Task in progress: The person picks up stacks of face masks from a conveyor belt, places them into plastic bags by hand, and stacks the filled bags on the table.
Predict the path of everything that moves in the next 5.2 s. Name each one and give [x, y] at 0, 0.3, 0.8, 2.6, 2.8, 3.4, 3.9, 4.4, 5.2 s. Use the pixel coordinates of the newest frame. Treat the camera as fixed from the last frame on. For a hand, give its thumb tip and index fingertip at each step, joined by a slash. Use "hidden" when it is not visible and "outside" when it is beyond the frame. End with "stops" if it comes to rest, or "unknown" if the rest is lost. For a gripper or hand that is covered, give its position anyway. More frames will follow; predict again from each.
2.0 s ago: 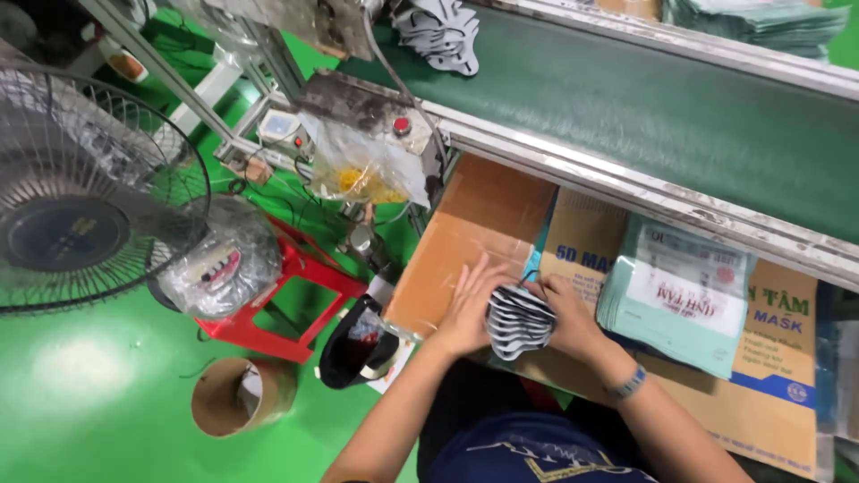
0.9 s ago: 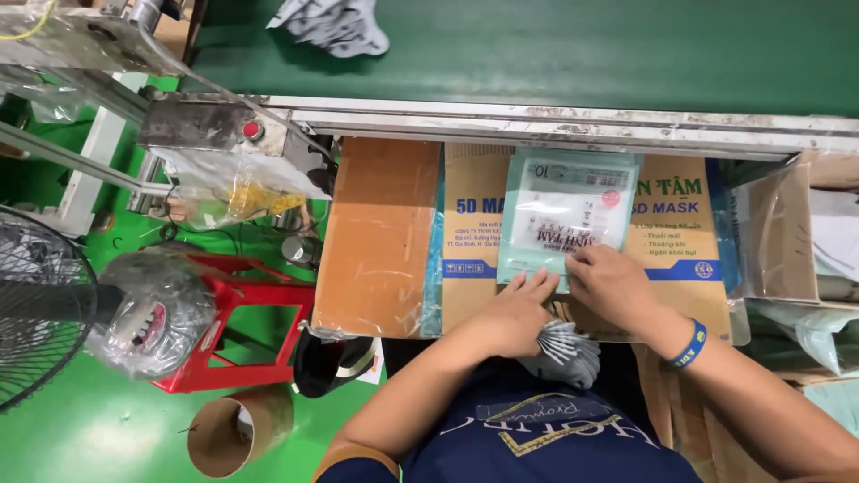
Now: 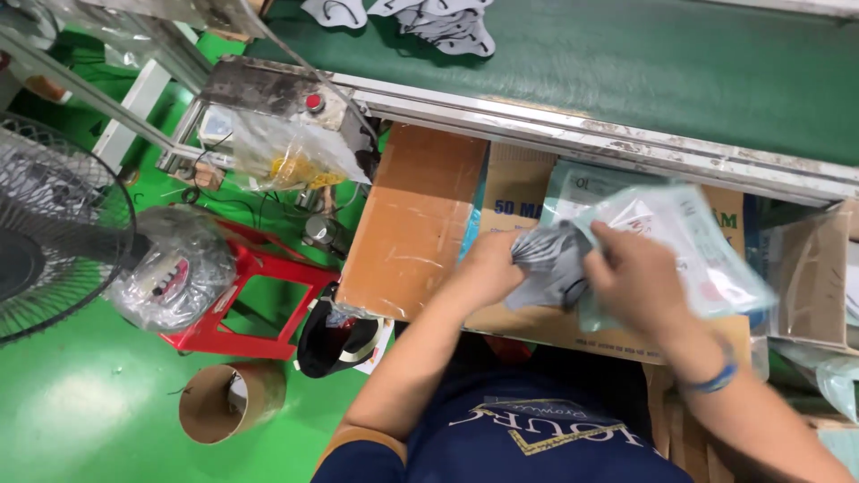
stack of grey face masks: [550, 264] [547, 249] [586, 289] hidden hidden hidden hidden hidden hidden
stack of grey face masks: [446, 24] [446, 24] [446, 24] outside outside [475, 249] [440, 288] [444, 283] [513, 371]
green printed plastic bag: [671, 255] [613, 244] [584, 282] hidden [856, 1] hidden hidden hidden hidden
left hand: [535, 274]/[549, 249] [539, 262]/[540, 245] [550, 332]/[566, 318] [437, 22]/outside [464, 11]/outside [473, 293]/[458, 212] [450, 308]/[435, 255] [455, 310]/[440, 256] [481, 337]/[492, 306]
right hand: [582, 262]/[583, 235] [553, 277]/[556, 235] [547, 339]/[540, 288] [790, 189]/[786, 191] [645, 178]/[653, 149] [495, 275]/[496, 240] [470, 309]/[463, 260] [475, 305]/[473, 259] [560, 319]/[553, 299]

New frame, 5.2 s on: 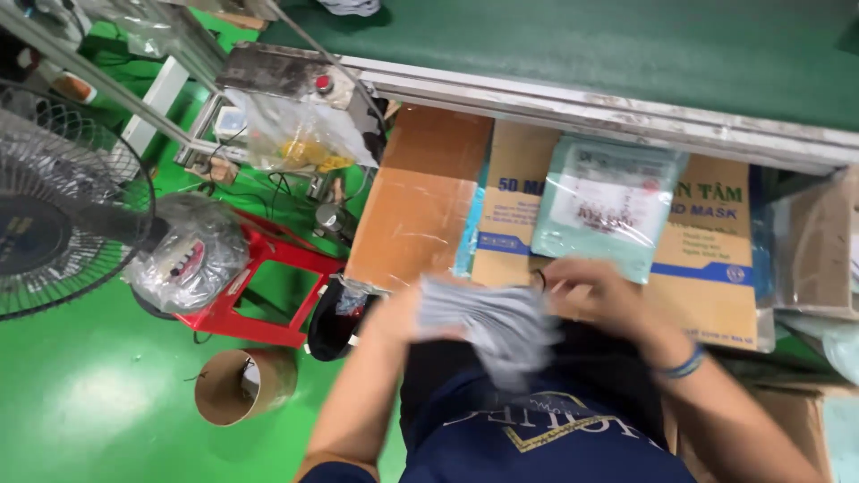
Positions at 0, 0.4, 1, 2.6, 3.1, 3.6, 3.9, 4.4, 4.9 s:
stack of grey face masks: [499, 326] [572, 320] [578, 306] [586, 311] hidden hidden hidden hidden hidden
stack of grey face masks: [349, 5] [349, 5] [349, 5] [349, 5] [349, 5] outside [556, 104] [494, 257] [479, 268]
green printed plastic bag: [607, 205] [594, 198] [610, 221] [590, 298] hidden hidden hidden hidden hidden
left hand: [476, 306]/[487, 277] [551, 322]/[572, 265] [546, 303]/[561, 281] [559, 282]/[558, 271] [469, 45]/[459, 8] outside [557, 141]/[535, 87] [482, 277]/[479, 224] [476, 285]/[463, 234]
right hand: [556, 290]/[548, 272] [586, 260]/[588, 250] [592, 227]/[577, 223] [611, 288]/[595, 276] unknown

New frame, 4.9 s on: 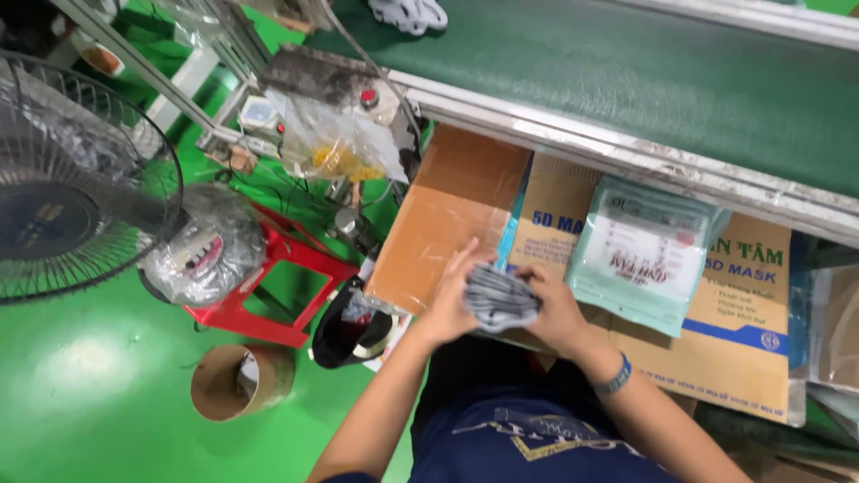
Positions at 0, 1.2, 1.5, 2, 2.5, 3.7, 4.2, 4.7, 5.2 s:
stack of grey face masks: [501, 298] [601, 388] [590, 332] [614, 273] [630, 412] hidden hidden hidden hidden
stack of grey face masks: [407, 13] [407, 13] [407, 13] [407, 13] [407, 13] [407, 13] [407, 13] [498, 21] [596, 63]
green printed plastic bag: [642, 255] [657, 253] [655, 275] [659, 262] [641, 399] [620, 367] [792, 195] outside outside
left hand: [496, 314]/[491, 262] [570, 371]/[585, 354] [570, 339]/[584, 324] [577, 278]/[586, 264] [598, 404]/[599, 392] [588, 356]/[565, 349] [540, 269]/[530, 229] [497, 31]/[542, 7] [583, 80]/outside
right hand: [506, 314]/[508, 285] [640, 298]/[636, 280] [638, 288]/[619, 279] [574, 311]/[581, 268] [609, 365]/[608, 333] [660, 360]/[652, 333] unknown

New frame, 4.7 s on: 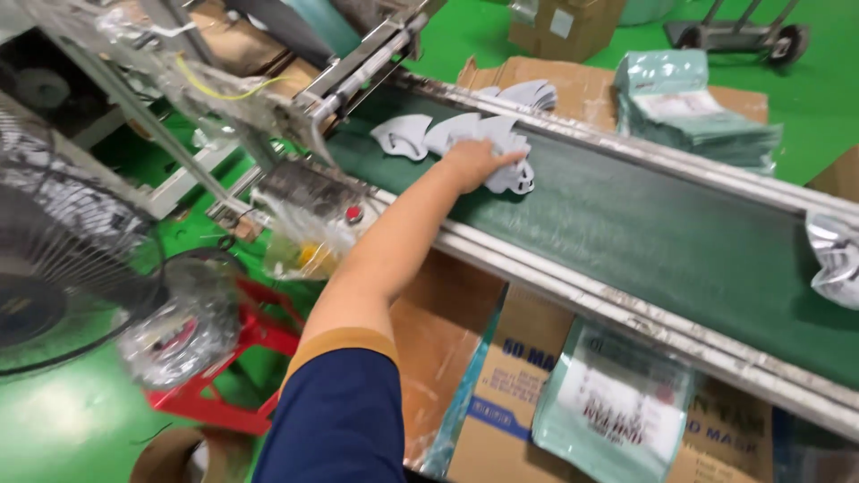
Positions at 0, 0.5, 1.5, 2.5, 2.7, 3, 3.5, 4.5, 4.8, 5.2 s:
stack of grey face masks: [486, 148] [570, 207] [486, 408] [499, 397] [538, 401] [475, 464] outside [576, 434] outside hidden
green printed plastic bag: [615, 402] [615, 402] [615, 402] [615, 402] [615, 402] [615, 402] [627, 410] [572, 465] outside outside
left hand: [483, 159]/[524, 145] [554, 225]/[546, 158] [476, 451]/[474, 368] [484, 418]/[480, 378] outside/[494, 394] [456, 459]/[470, 426] outside [545, 436]/[555, 418] outside outside
right hand: [834, 454]/[818, 443] [621, 396]/[652, 351] [493, 432]/[494, 401] [491, 443]/[504, 393] [515, 444]/[510, 427] [579, 473]/[576, 446] [618, 442]/[617, 420] outside/[511, 442] outside outside

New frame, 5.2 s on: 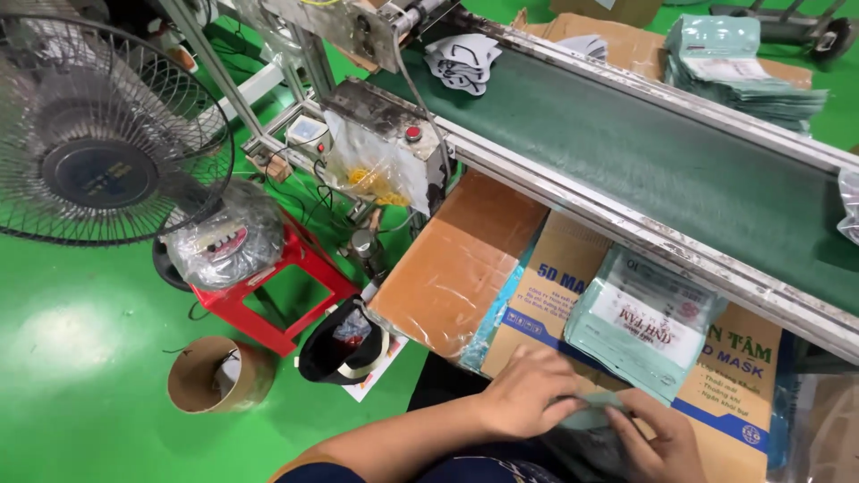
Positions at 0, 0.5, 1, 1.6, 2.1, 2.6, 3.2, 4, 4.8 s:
stack of grey face masks: [462, 62] [462, 62] [462, 62] [462, 62] [462, 62] [543, 89] [660, 263] [542, 325] [584, 337]
green printed plastic bag: [597, 429] [615, 443] [596, 439] [625, 420] [808, 287] outside stops
left hand: [577, 411]/[577, 386] [578, 424]/[572, 414] [571, 424]/[571, 414] [564, 426]/[553, 415] [556, 248]/[558, 207] [534, 133]/[564, 106] [602, 301]/[592, 224] [507, 356]/[506, 301] [535, 380]/[545, 324]
right hand: [614, 415]/[608, 404] [661, 435]/[657, 421] [622, 443]/[614, 420] [644, 457]/[639, 414] unknown

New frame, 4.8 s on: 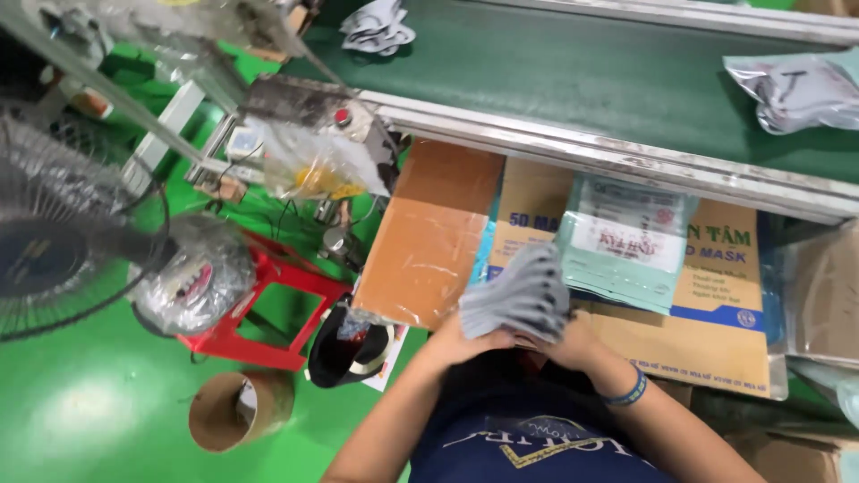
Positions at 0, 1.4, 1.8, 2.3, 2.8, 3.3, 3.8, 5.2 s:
stack of grey face masks: [518, 295] [568, 283] [602, 287] [621, 344] [603, 334] [607, 340] [617, 332] hidden
green printed plastic bag: [625, 239] [657, 265] [592, 286] [585, 351] [573, 342] [576, 354] [576, 343] hidden
left hand: [507, 337]/[504, 278] [555, 279]/[554, 265] [559, 306]/[577, 295] [574, 356]/[569, 343] [559, 348]/[552, 322] [561, 353]/[561, 337] [564, 345]/[563, 328] [507, 142]/[500, 99]
right hand: [518, 338]/[515, 322] [584, 280]/[581, 257] [550, 336]/[547, 293] [583, 358]/[572, 320] [575, 328]/[571, 308] [579, 343]/[570, 319] [584, 335]/[575, 314] unknown

